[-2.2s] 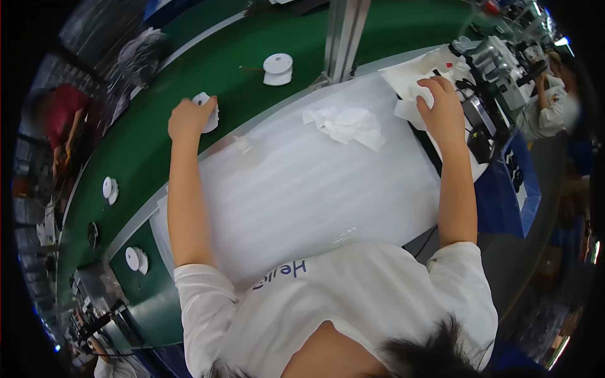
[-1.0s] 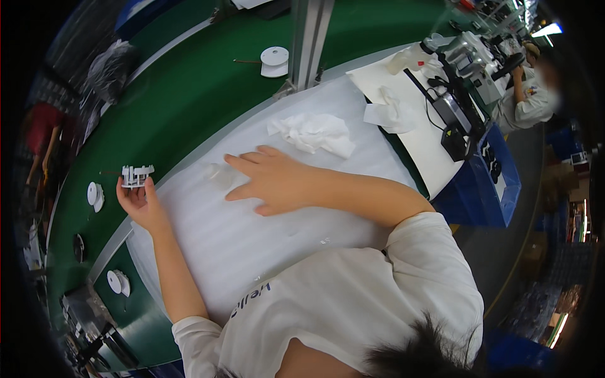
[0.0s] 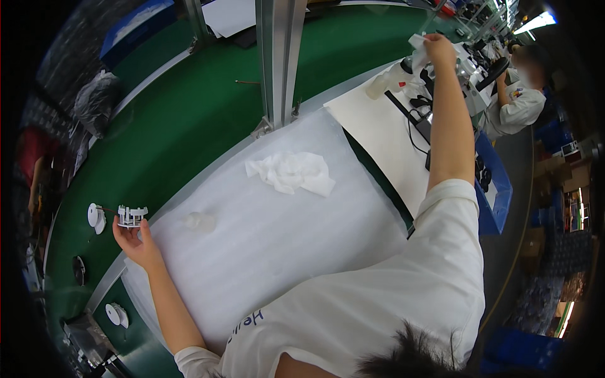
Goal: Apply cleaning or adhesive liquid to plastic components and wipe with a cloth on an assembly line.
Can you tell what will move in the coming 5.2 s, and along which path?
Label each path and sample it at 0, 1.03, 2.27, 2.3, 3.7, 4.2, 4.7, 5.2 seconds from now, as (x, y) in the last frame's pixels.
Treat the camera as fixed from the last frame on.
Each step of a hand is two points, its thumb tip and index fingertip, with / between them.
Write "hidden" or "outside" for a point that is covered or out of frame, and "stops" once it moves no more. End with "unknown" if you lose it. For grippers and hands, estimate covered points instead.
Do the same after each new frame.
white plastic gear assembly with wire: (131, 216) (132, 217) (120, 346) (124, 345) stops
white plastic gear assembly with wire: (96, 217) (96, 217) (96, 217) (96, 217) (117, 206) (179, 215) (211, 238) (208, 238)
translucent squeeze bottle: (200, 222) (200, 222) (200, 222) (200, 222) (238, 176) (296, 212) (247, 284) (243, 283)
small white tissue: (419, 52) (406, 66) (388, 74) stops
left hand: (141, 221)/(116, 217) (148, 219)/(120, 215) (122, 327)/(121, 341) (126, 332)/(128, 345) (137, 229)/(89, 210) (183, 241)/(166, 234) (200, 248)/(210, 270) (200, 249)/(209, 272)
right hand: (426, 41)/(426, 38) (419, 50)/(430, 51) (326, 201)/(306, 183) (316, 216)/(292, 199) (217, 229)/(207, 169) (301, 271)/(266, 157) (271, 332)/(218, 259) (261, 327)/(216, 258)

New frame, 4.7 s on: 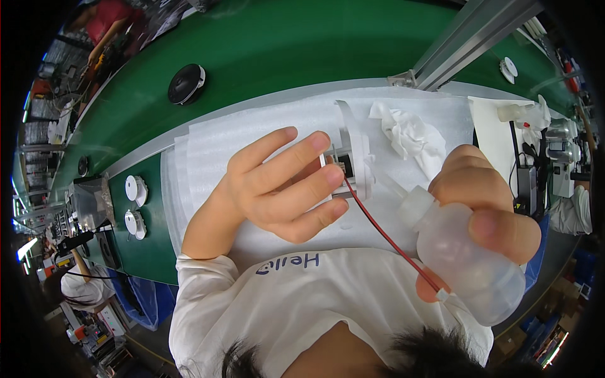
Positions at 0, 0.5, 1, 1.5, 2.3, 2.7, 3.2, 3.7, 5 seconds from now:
white plastic gear assembly with wire: (350, 159) (348, 156) (342, 151) (330, 144) (320, 147) (313, 145) (300, 131) (291, 118) (256, 60)
translucent squeeze bottle: (461, 257) (452, 253) (435, 254) (423, 255) (401, 259) (401, 257) (397, 254) (394, 251) (431, 145)
left hand: (321, 162)/(341, 198) (321, 163)/(338, 200) (309, 162)/(334, 193) (316, 161)/(319, 157) (319, 179)/(291, 110) (317, 188)/(286, 111) (288, 164)/(284, 107) (273, 145)/(279, 94) (145, 158)/(134, 169)
right hand: (396, 311)/(494, 220) (392, 302)/(469, 212) (385, 293)/(460, 224) (373, 289)/(429, 231) (359, 271)/(416, 256) (366, 282)/(414, 257) unknown

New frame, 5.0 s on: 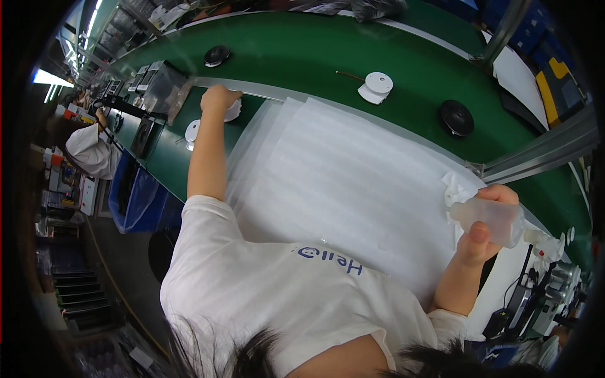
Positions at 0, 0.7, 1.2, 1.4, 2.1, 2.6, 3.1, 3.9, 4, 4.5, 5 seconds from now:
white plastic gear assembly with wire: (193, 134) (193, 134) (193, 134) (193, 134) (193, 134) (193, 134) (193, 134) (193, 134) (193, 134) (193, 134) (220, 121)
white plastic gear assembly with wire: (232, 108) (440, 178) (442, 184) (442, 184) (441, 174) (438, 165) (430, 172) (435, 153) (432, 151) (390, 84) (386, 90)
translucent squeeze bottle: (488, 220) (479, 271) (478, 261) (474, 264) (464, 268) (449, 282) (451, 272) (447, 272) (443, 271) (452, 269) (455, 258)
left hand: (241, 94)/(223, 95) (399, 202)/(408, 211) (400, 195)/(411, 215) (402, 192)/(412, 218) (407, 197)/(418, 186) (405, 214)/(416, 149) (402, 226)/(416, 153) (405, 172)/(407, 148) (402, 169)/(405, 145) (391, 98)/(378, 76) (221, 110)/(202, 113)
right hand: (474, 233)/(483, 192) (434, 306)/(506, 260) (428, 291)/(500, 239) (426, 286)/(495, 245) (431, 266)/(477, 255) (415, 302)/(466, 283) (416, 286)/(463, 267) (414, 281)/(460, 265) (413, 272)/(453, 268) (422, 279)/(467, 260) (423, 262)/(471, 238)

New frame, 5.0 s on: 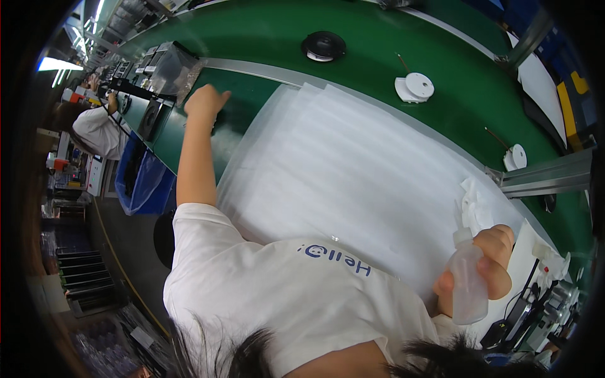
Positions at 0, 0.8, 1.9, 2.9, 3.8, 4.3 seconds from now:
white plastic gear assembly with wire: (318, 95) (407, 75) (438, 197) (440, 189) (437, 190) (440, 179)
translucent squeeze bottle: (468, 279) (473, 293) (477, 286) (466, 295) (459, 290) (460, 289)
left hand: (230, 94)/(211, 98) (382, 106)/(391, 59) (420, 202)/(419, 219) (415, 201)/(424, 203) (421, 229)/(440, 164) (431, 214)/(442, 153)
right hand: (436, 279)/(487, 260) (440, 292)/(492, 274) (433, 309)/(497, 279) (432, 305)/(479, 293) (421, 303)/(475, 289) (434, 276)/(473, 286)

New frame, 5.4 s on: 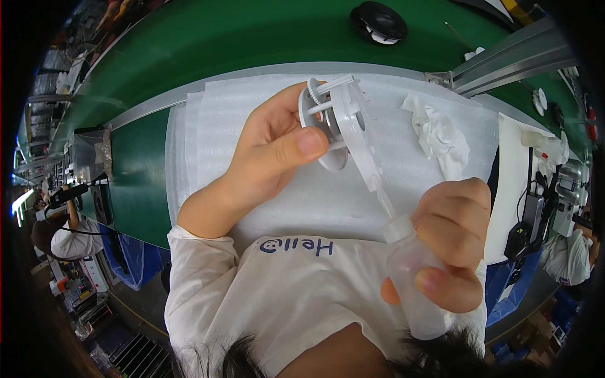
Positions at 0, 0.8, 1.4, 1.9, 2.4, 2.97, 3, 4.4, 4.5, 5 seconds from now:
white plastic gear assembly with wire: (338, 125) (231, 29) (282, 39) stops
translucent squeeze bottle: (417, 279) (353, 88) (359, 80) (358, 84) (362, 89) (367, 87) (366, 87) (355, 85) (349, 86) (358, 80)
left hand: (319, 141)/(347, 90) (222, 39)/(195, 37) (187, 43)/(193, 39) (197, 41)/(208, 38) (203, 43)/(213, 44) (237, 57)/(233, 54) (238, 57)/(233, 54) (224, 56)/(225, 53) (209, 51)/(209, 48) (98, 302)/(121, 297)
right hand: (376, 296)/(430, 276) (364, 72)/(341, 89) (371, 59)/(339, 86) (374, 64)/(340, 91) (382, 68)/(351, 96) (383, 67)/(353, 94) (382, 67)/(353, 94) (371, 66)/(341, 92) (365, 66)/(335, 93) (373, 66)/(343, 89)

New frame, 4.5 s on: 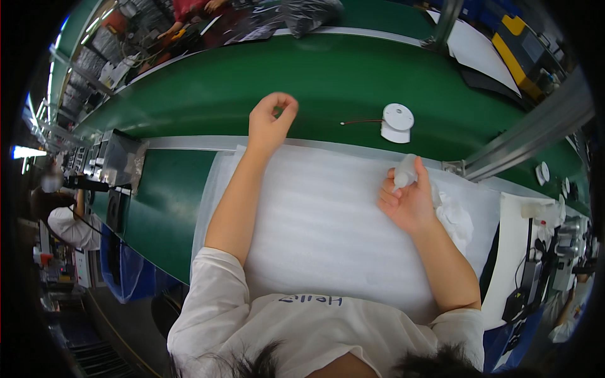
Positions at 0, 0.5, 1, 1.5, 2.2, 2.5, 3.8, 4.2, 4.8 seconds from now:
translucent squeeze bottle: (406, 173) (413, 169) (408, 172) (401, 171) (400, 172) (399, 170) (387, 166) (387, 165) (383, 169)
left hand: (292, 108)/(292, 105) (281, 337)/(316, 326) (254, 374)/(341, 360) (247, 370)/(322, 355) (265, 369)/(314, 357) (342, 130)/(347, 120) (380, 190)/(390, 165) (379, 189)/(389, 163) (371, 188)/(379, 167)
right hand: (420, 157)/(394, 177) (425, 158)/(402, 174) (421, 159)/(397, 175) (415, 157)/(391, 174) (414, 158)/(390, 175) (413, 157)/(387, 172) outside unknown

